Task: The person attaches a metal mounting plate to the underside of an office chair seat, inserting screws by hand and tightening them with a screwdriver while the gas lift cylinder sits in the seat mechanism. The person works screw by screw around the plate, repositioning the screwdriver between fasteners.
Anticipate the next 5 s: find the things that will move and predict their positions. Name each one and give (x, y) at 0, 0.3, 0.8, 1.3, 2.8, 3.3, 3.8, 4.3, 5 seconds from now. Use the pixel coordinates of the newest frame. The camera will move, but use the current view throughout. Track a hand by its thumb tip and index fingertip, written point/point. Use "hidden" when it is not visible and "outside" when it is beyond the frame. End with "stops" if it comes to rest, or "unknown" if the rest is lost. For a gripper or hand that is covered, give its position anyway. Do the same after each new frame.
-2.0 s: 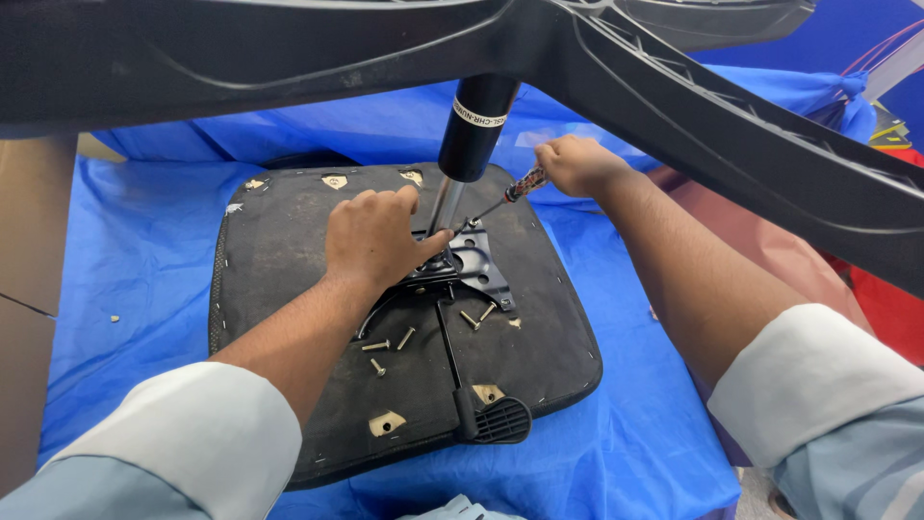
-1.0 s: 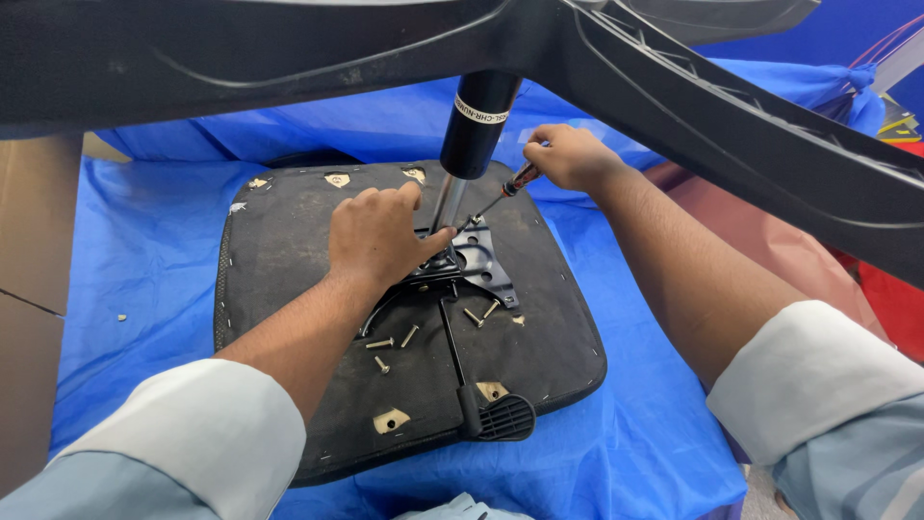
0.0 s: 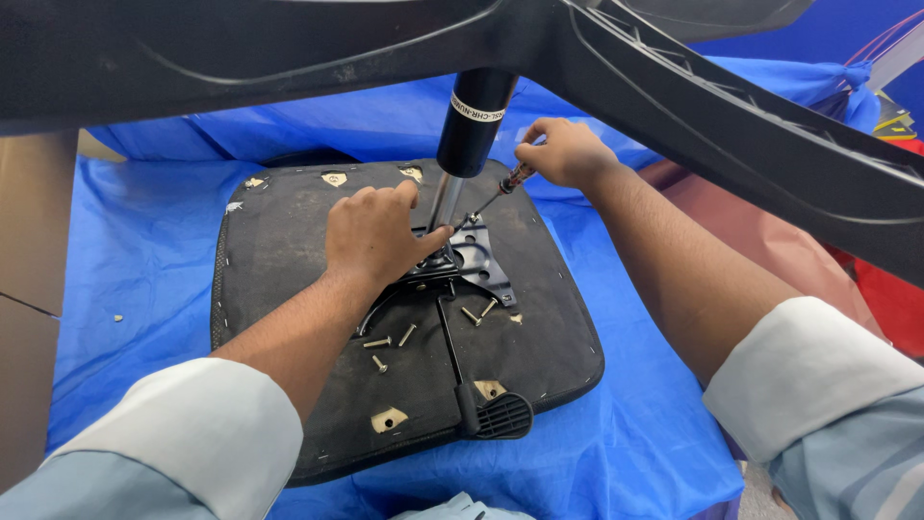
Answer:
right hand: (524, 154)/(531, 150) (522, 152)/(529, 164) (524, 149)/(529, 161) (522, 159)/(525, 158) (522, 153)/(528, 170) (524, 154)/(531, 151) (522, 153)/(530, 153) (509, 164)/(519, 144) (509, 138)/(521, 150)

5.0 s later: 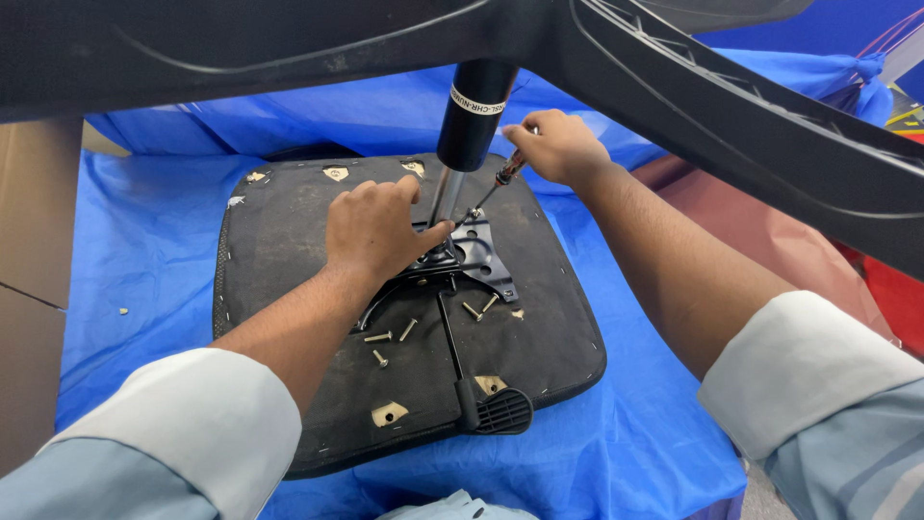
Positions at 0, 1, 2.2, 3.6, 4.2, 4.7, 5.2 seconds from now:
right hand: (511, 133)/(523, 145) (523, 133)/(530, 140) (518, 145)/(525, 152) (509, 152)/(525, 155) (501, 147)/(518, 145) (508, 158)/(524, 149) (497, 129)/(535, 162)

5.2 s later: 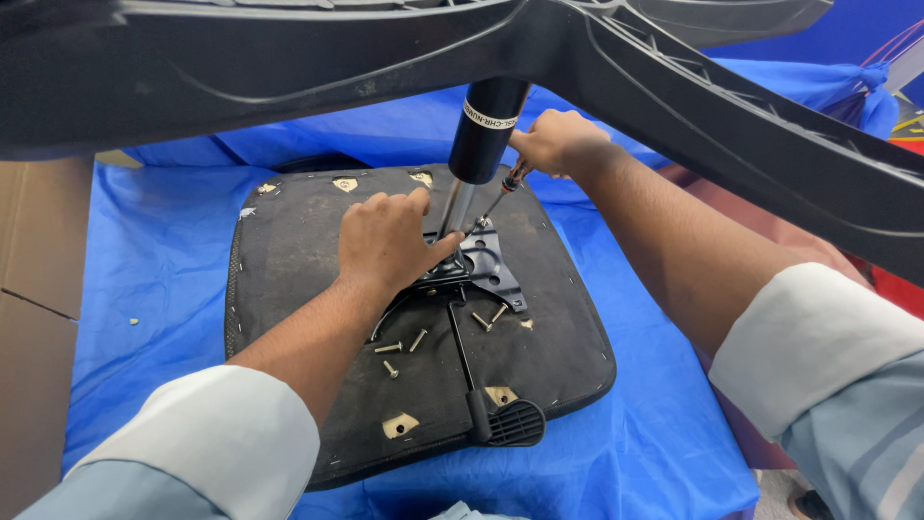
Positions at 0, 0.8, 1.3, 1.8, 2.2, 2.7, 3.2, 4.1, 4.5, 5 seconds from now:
screwdriver with red patterned handle: (511, 182) (510, 179) (510, 181) (518, 185) (550, 202) (532, 260) hidden hidden hidden hidden
right hand: (504, 139)/(542, 172) (504, 136)/(526, 146) (517, 175)/(526, 149) (528, 176)/(520, 155) (572, 189)/(562, 191) (535, 292)/(545, 250) (488, 226)/(493, 208) (497, 218)/(497, 215) (494, 223)/(491, 213) (501, 219)/(493, 207)

